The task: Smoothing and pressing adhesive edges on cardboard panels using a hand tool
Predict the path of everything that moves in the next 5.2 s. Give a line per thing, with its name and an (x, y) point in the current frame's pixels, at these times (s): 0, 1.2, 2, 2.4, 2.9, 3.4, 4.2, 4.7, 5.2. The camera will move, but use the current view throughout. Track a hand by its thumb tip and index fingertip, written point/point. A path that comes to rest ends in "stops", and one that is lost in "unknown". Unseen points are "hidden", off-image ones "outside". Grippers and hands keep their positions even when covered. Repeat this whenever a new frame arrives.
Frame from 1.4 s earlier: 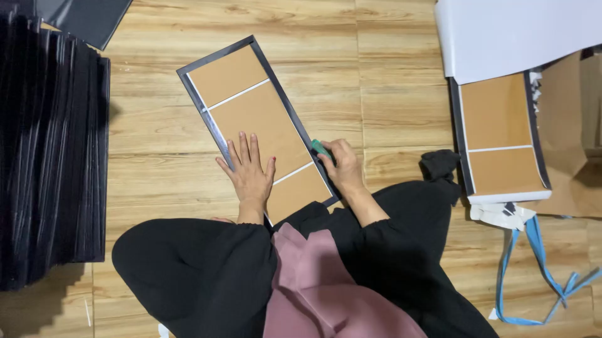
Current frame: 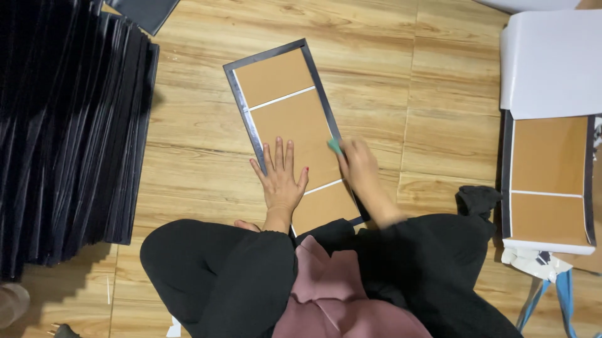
black-edged cardboard panel: (295, 141) (300, 144) (292, 140) (290, 137) (313, 115) (256, 140) (250, 142) stops
green hand tool: (337, 150) (299, 64) (334, 171) (363, 186) (366, 187) (404, 171) (350, 146) (341, 214) (338, 195)
left hand: (307, 169)/(291, 141) (306, 167)/(290, 139) (306, 171)/(290, 142) (273, 165)/(251, 160) (286, 124)/(275, 110) (281, 118)/(274, 83) (323, 187)/(308, 143) stops
right hand: (337, 154)/(340, 147) (313, 83)/(315, 75) (336, 177)/(338, 169) (360, 176)/(361, 170) (361, 174)/(363, 168) (401, 159)/(408, 157) (348, 147)/(353, 138) (342, 208)/(345, 200) (340, 193)/(344, 184)

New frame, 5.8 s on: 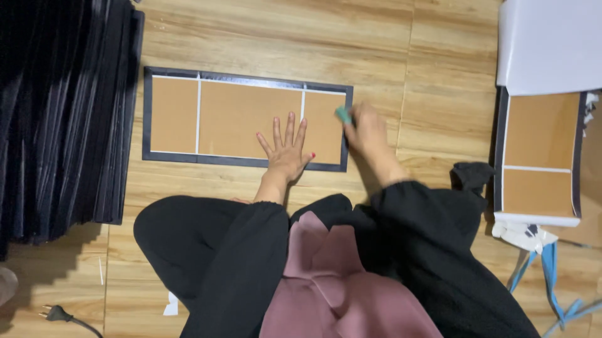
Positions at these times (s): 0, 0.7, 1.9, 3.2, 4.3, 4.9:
black-edged cardboard panel: (248, 119) (250, 118) (293, 127) stops
green hand tool: (344, 116) (411, 166) (469, 178) stops
left hand: (313, 152)/(304, 121) (156, 121)/(126, 118) (198, 149)/(192, 139) (274, 166)/(260, 130) stops
right hand: (345, 123)/(350, 117) (404, 152)/(412, 142) (385, 152)/(401, 143) (344, 159)/(363, 129) unknown

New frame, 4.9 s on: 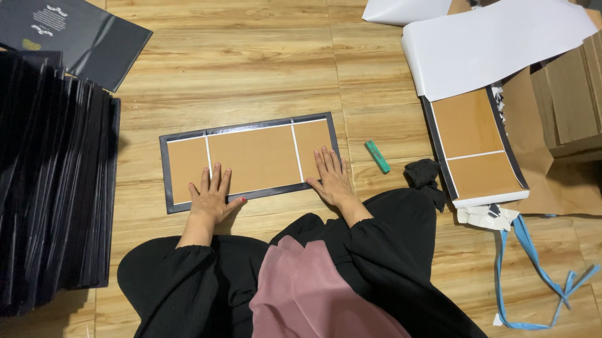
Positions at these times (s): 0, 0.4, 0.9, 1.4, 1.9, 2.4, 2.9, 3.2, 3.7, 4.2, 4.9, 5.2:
black-edged cardboard panel: (252, 162) (252, 162) (252, 162) (252, 162) (252, 162) (252, 162) (251, 159) (250, 161) (257, 151) stops
green hand tool: (377, 157) (377, 157) (377, 157) (377, 157) (377, 157) (362, 148) (231, 158) (317, 152) (310, 138) (314, 131) (257, 170) (317, 124)

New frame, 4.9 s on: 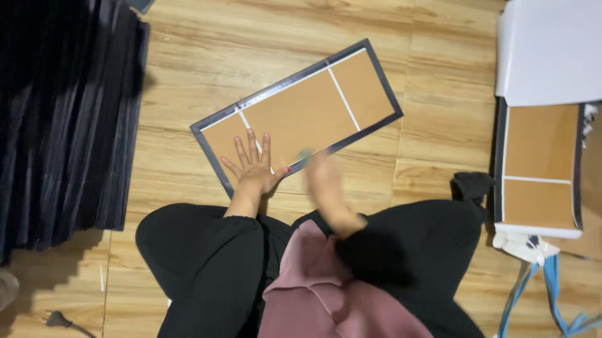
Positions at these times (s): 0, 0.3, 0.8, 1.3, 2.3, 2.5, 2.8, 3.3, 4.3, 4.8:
black-edged cardboard panel: (297, 120) (298, 120) (295, 120) (301, 122) (299, 132) (301, 131) (299, 126) (296, 123) (265, 138) (268, 139)
green hand tool: (305, 157) (389, 116) (389, 116) (390, 115) (376, 161) (388, 151) (398, 142) (407, 138) (379, 140) (388, 144)
left hand: (287, 167)/(266, 136) (287, 168)/(267, 135) (287, 169)/(265, 137) (288, 168)/(265, 136) (296, 181)/(287, 147) (325, 177)/(320, 150) (348, 155)/(341, 137) (348, 148)/(340, 146) (350, 156)/(341, 125) (362, 162)/(335, 121)
right hand: (309, 162)/(312, 154) (387, 124)/(395, 110) (388, 124)/(394, 112) (389, 123)/(394, 108) (367, 164)/(376, 155) (382, 154)/(390, 147) (392, 146)/(399, 138) (398, 131)/(409, 128) (359, 160)/(376, 134) (390, 146)/(384, 136)

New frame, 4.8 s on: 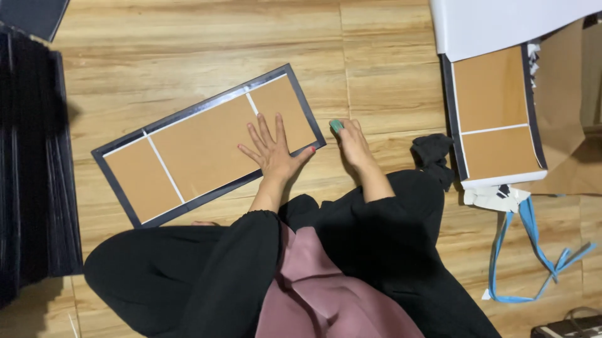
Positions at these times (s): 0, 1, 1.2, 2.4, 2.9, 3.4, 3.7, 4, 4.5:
black-edged cardboard panel: (211, 147) (214, 149) (214, 149) (218, 149) (217, 150) (225, 129) stops
green hand tool: (337, 127) (338, 149) (316, 149) (268, 171) (263, 154) (295, 96) (240, 127) (229, 113) (235, 172)
left hand: (316, 150)/(279, 115) (257, 182)/(212, 134) (261, 179)/(206, 134) (252, 168)/(207, 133) (258, 178)/(205, 132) (275, 142)/(237, 87) (234, 165)/(191, 109) (230, 172)/(184, 113) (229, 173)/(186, 112)
right hand: (340, 128)/(334, 119) (335, 156)/(342, 144) (311, 157)/(317, 141) (278, 173)/(273, 166) (273, 161)/(271, 157) (302, 104)/(303, 94) (255, 127)/(252, 122) (239, 115)/(241, 115) (242, 180)/(240, 167)

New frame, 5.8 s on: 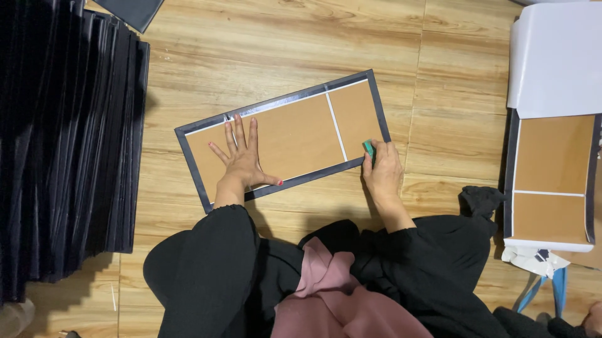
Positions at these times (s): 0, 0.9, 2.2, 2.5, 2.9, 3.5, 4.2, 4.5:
black-edged cardboard panel: (285, 141) (284, 145) (285, 142) (291, 144) (291, 144) (287, 142) (332, 144) (332, 144)
left hand: (283, 186)/(253, 120) (284, 187)/(253, 120) (337, 170)/(326, 134) (301, 134)/(279, 104) (290, 152)/(265, 124) (188, 147)/(160, 171) (326, 139)/(312, 110) (324, 151)/(311, 122)
right hand: (367, 156)/(372, 144) (365, 161)/(371, 148) (398, 150)/(391, 137) (333, 128)/(359, 89) (294, 147)/(308, 113) (368, 117)/(386, 102) (352, 132)/(376, 104) (327, 148)/(346, 119)

